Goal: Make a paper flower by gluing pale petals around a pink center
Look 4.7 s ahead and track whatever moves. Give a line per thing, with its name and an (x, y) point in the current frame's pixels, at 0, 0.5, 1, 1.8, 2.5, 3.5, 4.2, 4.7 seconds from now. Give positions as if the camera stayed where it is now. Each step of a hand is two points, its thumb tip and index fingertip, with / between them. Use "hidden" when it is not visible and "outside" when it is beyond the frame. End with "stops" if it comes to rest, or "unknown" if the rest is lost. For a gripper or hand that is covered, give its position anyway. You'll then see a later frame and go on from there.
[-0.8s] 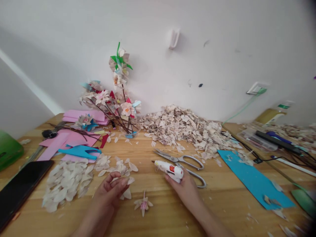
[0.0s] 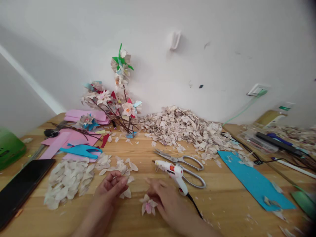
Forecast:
pale paper flower with pink center: (148, 205) (154, 204) (154, 208) (148, 210) (151, 212) (150, 215) stops
single pale petal: (130, 180) (133, 183) (140, 193) hidden hidden hidden hidden hidden
left hand: (127, 177)/(121, 176) (131, 180)/(124, 179) (138, 190)/(129, 185) unknown
right hand: (157, 200)/(144, 179) (157, 202)/(158, 174) (159, 203)/(160, 184) (162, 211)/(151, 190) (164, 211)/(151, 192) (162, 207)/(152, 185) (156, 216)/(148, 212) (157, 215)/(149, 209)

